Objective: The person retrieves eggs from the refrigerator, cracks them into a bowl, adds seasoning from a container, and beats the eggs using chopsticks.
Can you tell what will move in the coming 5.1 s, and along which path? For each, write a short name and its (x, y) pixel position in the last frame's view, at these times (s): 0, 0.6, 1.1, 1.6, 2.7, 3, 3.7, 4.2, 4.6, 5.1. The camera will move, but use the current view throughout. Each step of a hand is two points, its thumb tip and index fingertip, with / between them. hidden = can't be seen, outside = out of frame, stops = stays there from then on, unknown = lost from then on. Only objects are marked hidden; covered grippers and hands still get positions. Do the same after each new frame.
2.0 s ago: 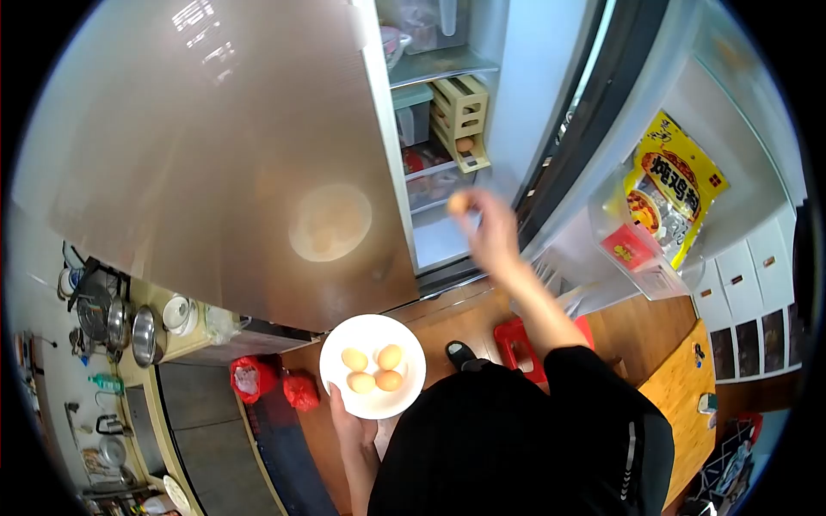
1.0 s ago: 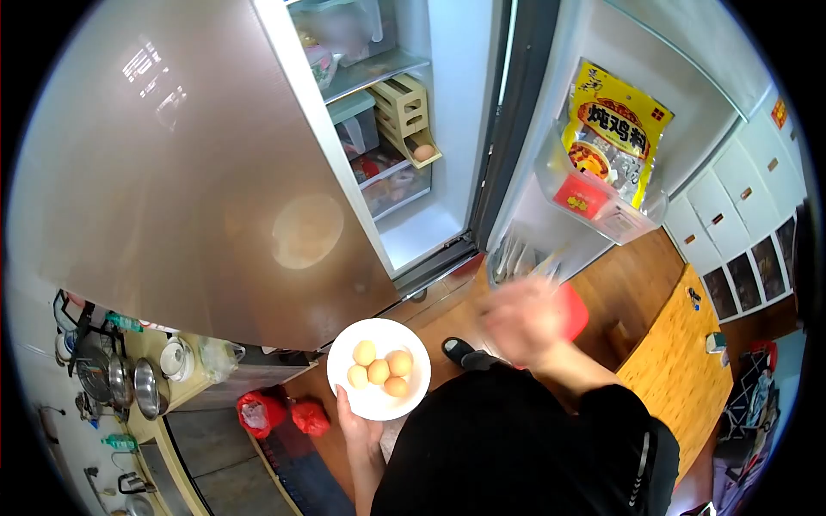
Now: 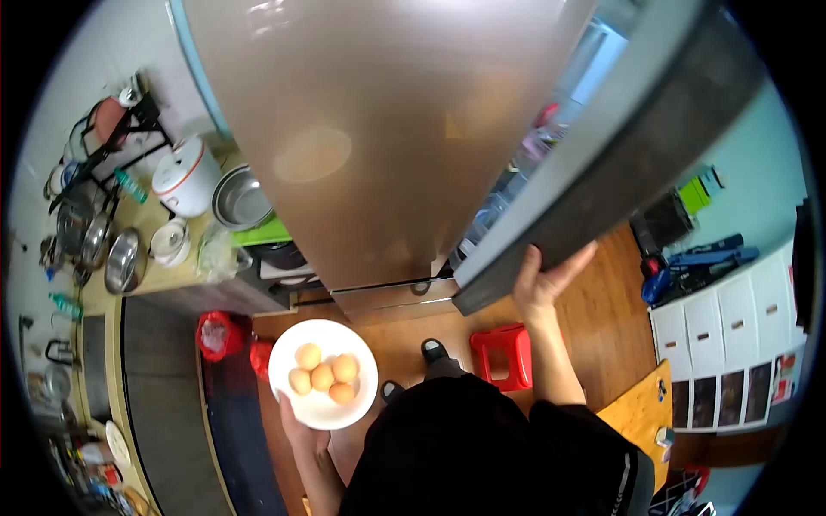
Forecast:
white bowl: (323, 374) (279, 408) (236, 419) (173, 460) outside outside outside stops
refrigerator door with shelves: (613, 168) (499, 140) (270, 313) hidden hidden hidden hidden hidden hidden hidden
brown egg: (345, 368) (345, 368) (345, 368) (168, 449) outside outside hidden hidden outside outside
brown egg: (308, 356) (308, 356) (308, 356) (308, 356) (308, 356) (308, 356) (308, 356) (308, 356) outside hidden
brown egg: (301, 381) (301, 381) (301, 381) (301, 381) (301, 381) (301, 381) (301, 381) (301, 381) outside hidden
left hand: (278, 389)/(300, 366) (247, 439)/(259, 415) (215, 452)/(223, 431) (173, 492)/(173, 475) outside outside outside outside outside outside
right hand: (538, 248)/(591, 240) (477, 181)/(527, 166) (229, 380)/(211, 364) (154, 452)/(145, 455) outside outside outside stops

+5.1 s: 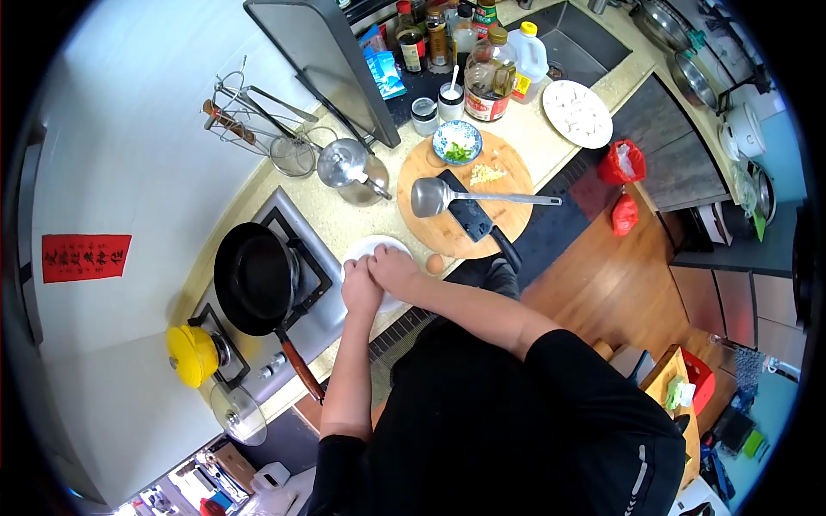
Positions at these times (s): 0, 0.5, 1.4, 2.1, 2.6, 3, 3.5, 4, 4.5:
brown egg: (368, 271) (368, 271) (368, 271) (412, 257) (442, 248) (441, 246) (419, 243) (421, 240) (370, 275)
left hand: (374, 271)/(370, 258) (369, 268)/(364, 255) (357, 324)/(345, 316) (371, 317)/(353, 308) (375, 318)/(346, 312) (380, 321)/(343, 315) (358, 326)/(340, 317) (371, 307)/(365, 294) (377, 283)/(370, 265)
right hand: (383, 272)/(378, 259) (378, 273)/(374, 263) (417, 257)/(412, 251) (376, 266)/(372, 263) (448, 249)/(449, 235) (450, 250)/(447, 236) (433, 248)/(427, 230) (434, 242)/(426, 226) (378, 261)/(378, 267)

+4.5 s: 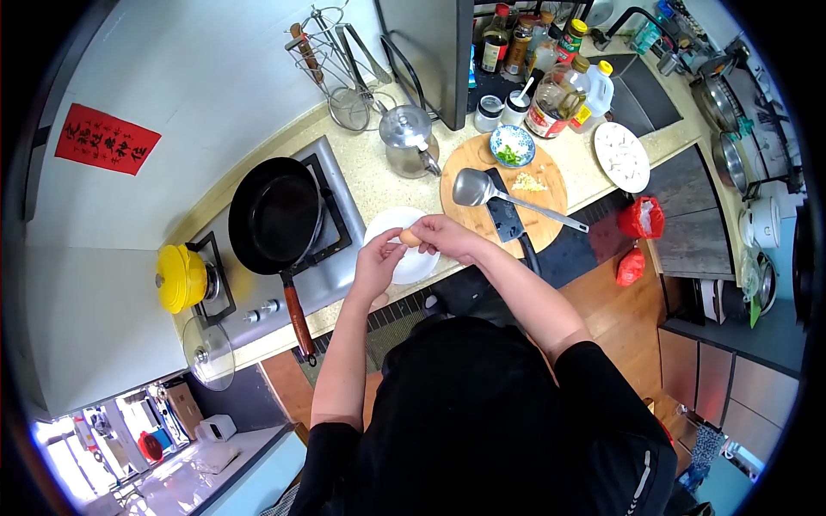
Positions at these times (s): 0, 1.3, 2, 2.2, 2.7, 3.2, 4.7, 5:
brown egg: (409, 237) (407, 244) (405, 245) (405, 243) (405, 235) (413, 230) (629, 282) (703, 242)
left hand: (404, 252)/(402, 233) (408, 254)/(405, 235) (406, 253)/(406, 236) (407, 253)/(406, 237) (398, 250)/(398, 234) (386, 255)/(388, 248) (464, 241)/(465, 223) (448, 235)/(447, 220)
right hand: (414, 230)/(410, 237) (413, 253)/(408, 244) (412, 254)/(402, 243) (412, 252)/(405, 243) (422, 244)/(413, 235) (420, 240)/(413, 229) (633, 280)/(635, 281) (683, 246)/(681, 245)

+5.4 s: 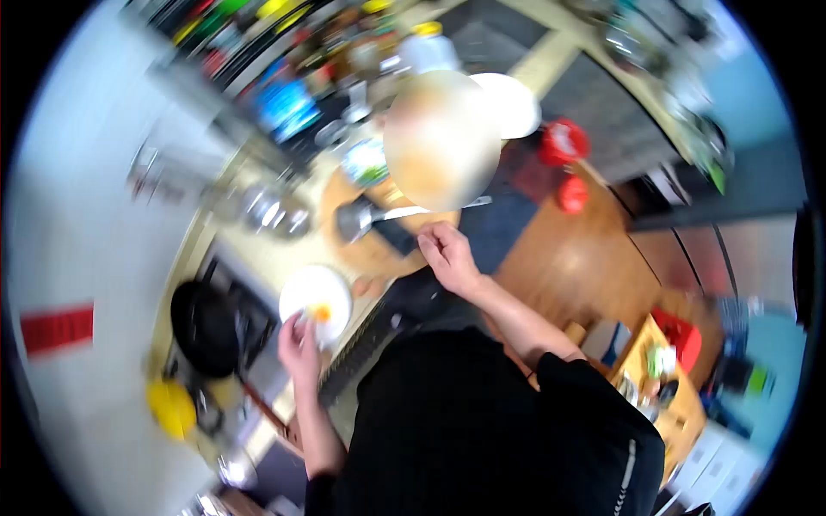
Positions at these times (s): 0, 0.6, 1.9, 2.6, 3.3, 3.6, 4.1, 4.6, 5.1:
brown egg: (376, 286) (373, 292) (349, 261) (310, 309) (312, 310) (316, 309) (313, 306) (309, 295) (315, 291)
left hand: (309, 329)/(299, 318) (310, 373)/(298, 363) (322, 351)/(313, 339) (311, 321)/(301, 306) (308, 320)/(305, 305) (314, 320)/(309, 305) (311, 323)/(303, 306) (296, 328)/(291, 323) (320, 307)/(294, 297)
right hand: (425, 239)/(423, 235) (372, 305)/(368, 292) (345, 277)/(339, 259) (307, 315)/(303, 309) (308, 324)/(298, 316) (314, 320)/(311, 316) (319, 312)/(318, 307) (305, 305)/(301, 299) (315, 299)/(313, 291)

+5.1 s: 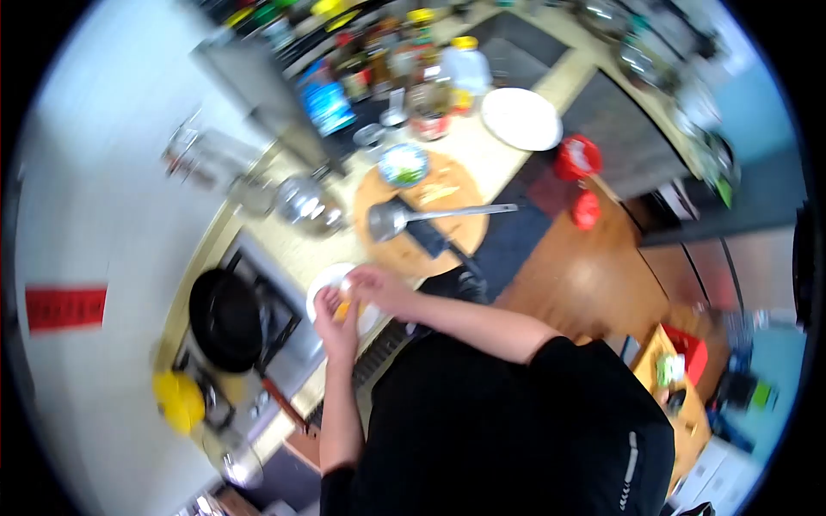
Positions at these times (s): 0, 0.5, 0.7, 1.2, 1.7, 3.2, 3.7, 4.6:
brown egg: (393, 288) (393, 288) (393, 288) (393, 288) (391, 289) (338, 304) (343, 305) (341, 295)
brown egg: (348, 284) (520, 240) (581, 218) hidden hidden hidden hidden hidden
left hand: (354, 299)/(329, 288) (423, 283)/(412, 258) (394, 279)/(389, 262) (357, 287)/(349, 275) (338, 346)/(327, 338) (341, 313)/(331, 299) (341, 314)/(339, 301) (332, 320)/(324, 307)
right hand: (352, 290)/(349, 282) (525, 239)/(524, 232) (590, 213)/(586, 212) (572, 206)/(564, 200) (396, 299)/(389, 289) (337, 306)/(333, 302) (345, 313)/(338, 303) (351, 301)/(349, 295)

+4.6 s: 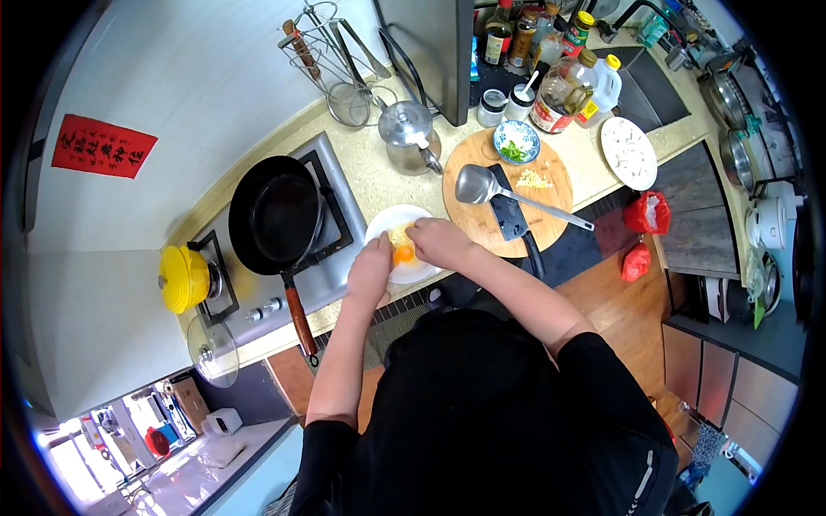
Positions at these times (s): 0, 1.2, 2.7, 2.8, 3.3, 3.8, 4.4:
brown egg: (404, 235) (552, 239) hidden hidden hidden hidden hidden
brown egg: hidden hidden (365, 288) (366, 288) (414, 297) (469, 220) (441, 228)
left hand: (389, 255)/(386, 240) (513, 257)/(515, 222) (451, 470)/(464, 452) (451, 492)/(466, 472) (365, 300)/(353, 287) (384, 291)/(374, 279) (384, 281)/(369, 265)
right hand: (418, 244)/(418, 238) (567, 247)/(566, 237) (377, 312)/(375, 296) (378, 304)/(373, 292) (416, 298)/(418, 291) (472, 227)/(473, 213) (441, 238)/(440, 222)

